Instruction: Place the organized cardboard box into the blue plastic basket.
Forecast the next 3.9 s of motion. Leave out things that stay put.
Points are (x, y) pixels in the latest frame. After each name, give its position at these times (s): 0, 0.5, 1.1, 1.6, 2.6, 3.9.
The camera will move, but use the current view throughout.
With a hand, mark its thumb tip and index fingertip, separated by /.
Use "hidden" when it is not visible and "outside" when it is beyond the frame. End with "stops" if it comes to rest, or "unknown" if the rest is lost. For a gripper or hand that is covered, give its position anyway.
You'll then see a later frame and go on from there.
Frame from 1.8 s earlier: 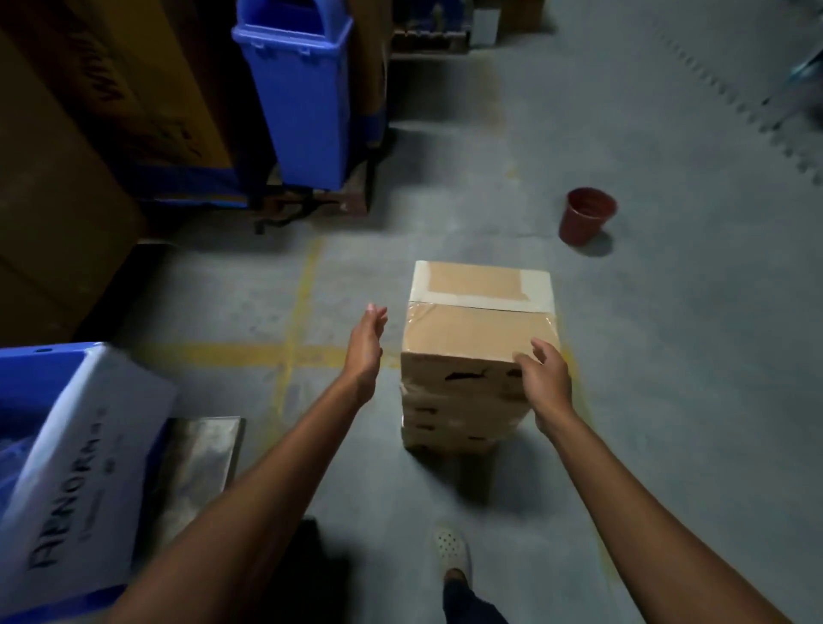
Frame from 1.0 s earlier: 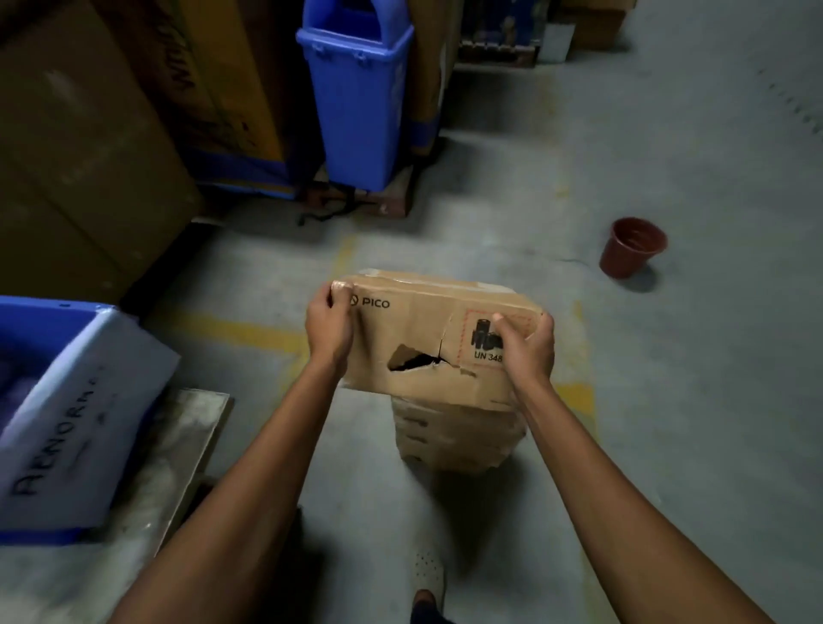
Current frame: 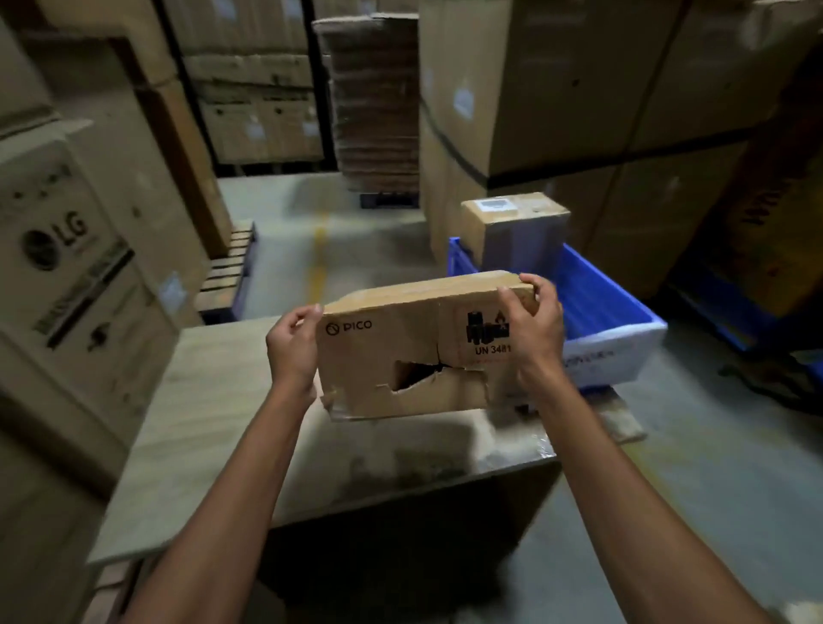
torn brown PICO cardboard box: (422, 347) (378, 352) (346, 359) stops
left hand: (318, 306)/(323, 312) (303, 363)/(300, 361) (286, 401)/(288, 391) (334, 413)/(330, 385) (319, 341)/(313, 324) (344, 351)/(344, 338)
right hand: (503, 285)/(516, 273) (432, 335)/(445, 340) (398, 373)/(405, 366) (349, 396)/(345, 383) (314, 373)/(319, 326) (353, 347)/(359, 336)

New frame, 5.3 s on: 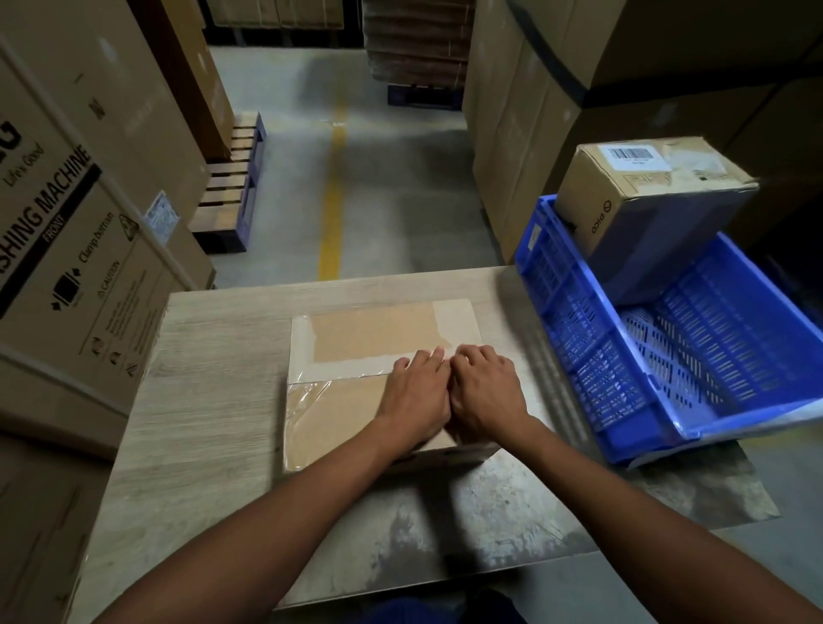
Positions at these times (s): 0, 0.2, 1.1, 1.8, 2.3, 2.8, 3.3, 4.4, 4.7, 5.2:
torn brown PICO cardboard box: (388, 386) (389, 389) (389, 386) (376, 361) (378, 357) stops
left hand: (442, 382)/(448, 363) (433, 353)/(432, 321) (308, 307)/(293, 301) (298, 378)/(290, 367) (319, 386)/(315, 365) (319, 340)/(319, 318) (336, 310)/(335, 286) (386, 345)/(380, 342) (388, 359)/(382, 357) (424, 369)/(429, 348)
right hand: (453, 377)/(457, 370) (439, 350)/(445, 325) (450, 289)/(471, 277) (420, 355)/(426, 345) (334, 377)/(336, 357) (328, 351)/(335, 338) (335, 325)/(345, 298) (398, 340)/(401, 339) (419, 359)/(421, 358) (435, 364)/(440, 347)

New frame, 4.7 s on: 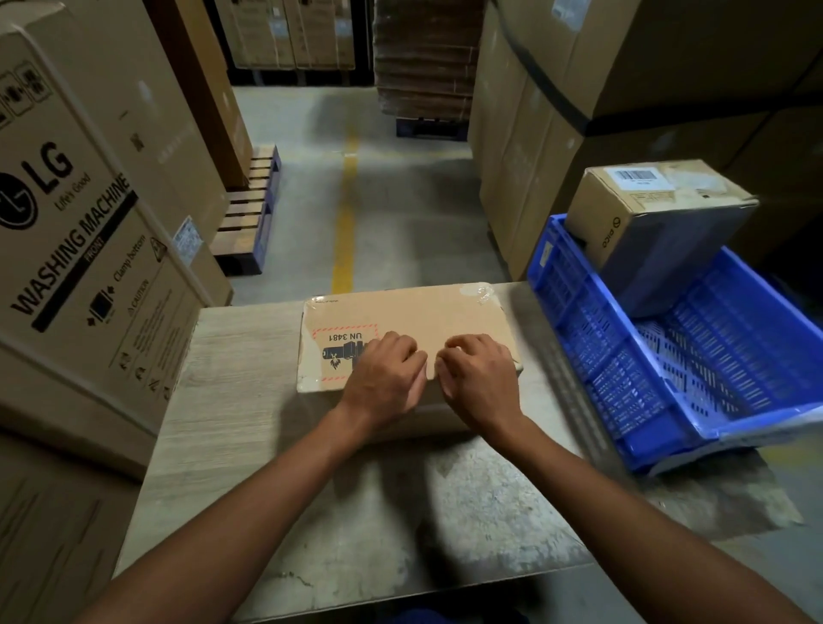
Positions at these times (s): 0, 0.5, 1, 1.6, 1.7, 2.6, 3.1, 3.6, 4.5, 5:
torn brown PICO cardboard box: (406, 358) (407, 355) (404, 360) (410, 357) (410, 359) (398, 377) stops
left hand: (418, 362)/(411, 360) (452, 370)/(454, 353) (459, 330)/(453, 323) (418, 317)/(401, 291) (392, 315)/(359, 292) (337, 385)/(335, 391) (351, 438)/(347, 428) (355, 409)/(355, 406) (368, 366)/(357, 331) (399, 355)/(395, 323)
right hand: (445, 362)/(448, 362) (461, 367)/(465, 352) (465, 323)/(476, 321) (459, 312)/(481, 288) (459, 313)/(490, 281) (459, 375)/(485, 375) (393, 436)/(396, 420) (369, 417)/(377, 409) (354, 394)/(367, 335) (394, 370)/(405, 326)

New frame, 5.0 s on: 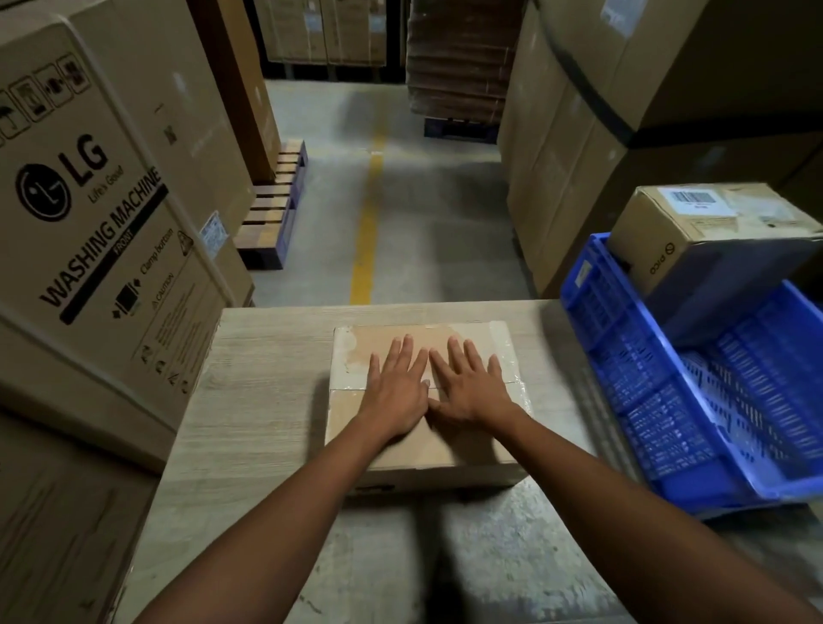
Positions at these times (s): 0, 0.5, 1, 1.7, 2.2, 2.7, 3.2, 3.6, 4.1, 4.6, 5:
left hand: (426, 376)/(424, 341) (421, 407)/(427, 381) (427, 449)/(439, 422) (487, 471)/(480, 456) (489, 422)/(484, 388) (473, 372)/(474, 353) (432, 356)/(417, 331) (356, 341)/(337, 318) (318, 385)/(319, 373) (353, 425)/(360, 414) (364, 403)/(376, 381)
right hand: (421, 393)/(433, 345) (426, 424)/(433, 388) (443, 443)/(448, 449) (495, 455)/(494, 432) (493, 421)/(491, 401) (481, 369)/(487, 360) (480, 365)/(485, 352) (492, 340)/(515, 317) (509, 364)/(520, 374) (382, 439)/(385, 423) (366, 407)/(375, 397)

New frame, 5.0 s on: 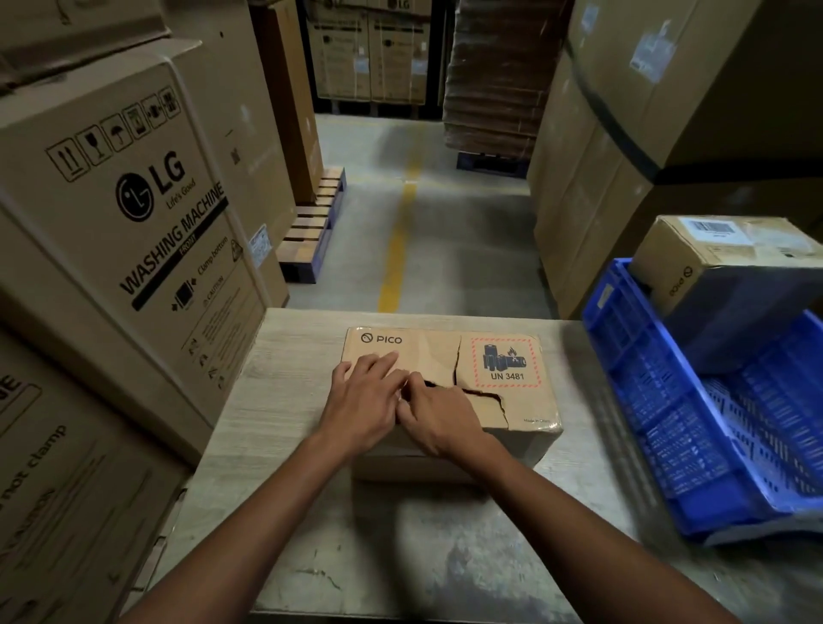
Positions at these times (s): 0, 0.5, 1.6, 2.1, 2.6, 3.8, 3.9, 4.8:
torn brown PICO cardboard box: (447, 399) (448, 396) (443, 391) (444, 398) (460, 380) (471, 384) stops
left hand: (397, 387)/(408, 370) (408, 376)/(404, 337) (493, 389)/(483, 392) (433, 373)/(421, 356) (386, 346)/(368, 335) (423, 366)/(419, 335) (427, 369)/(432, 349) (476, 352)/(470, 314)
right hand: (399, 390)/(406, 385) (412, 385)/(420, 367) (500, 395)/(502, 395) (497, 388)/(534, 375) (546, 343)/(552, 339) (520, 380)/(530, 358) (511, 384)/(514, 362) (482, 362)/(490, 328)

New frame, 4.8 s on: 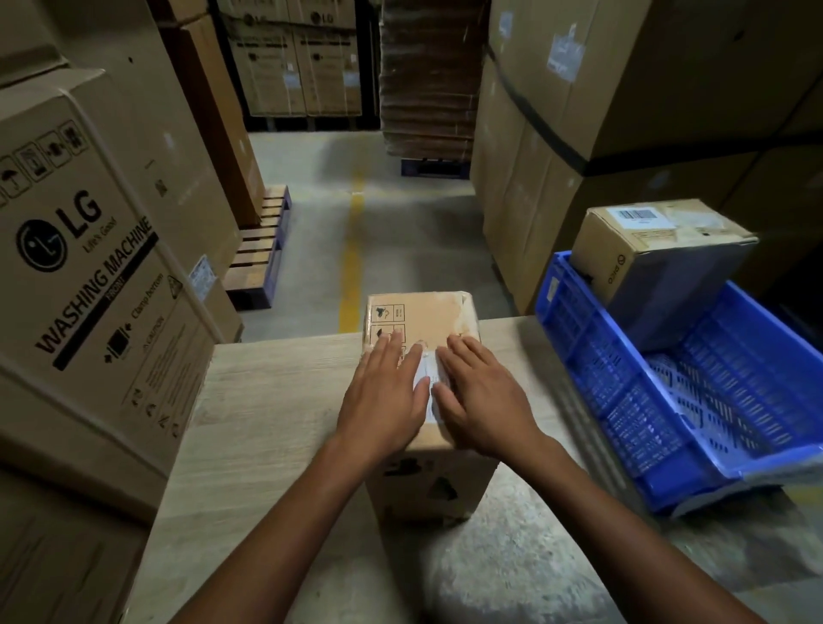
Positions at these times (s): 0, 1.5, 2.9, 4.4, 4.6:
torn brown PICO cardboard box: (424, 399) (430, 399) (412, 441) (402, 419) (400, 418)
left hand: (428, 370)/(418, 331) (356, 317)/(400, 327) (335, 334)/(369, 366) (389, 445)/(390, 422) (389, 448)/(394, 418)
right hand: (435, 380)/(441, 343) (497, 325)/(457, 345) (473, 346)/(436, 370) (420, 439)/(420, 409) (414, 442)/(417, 415)

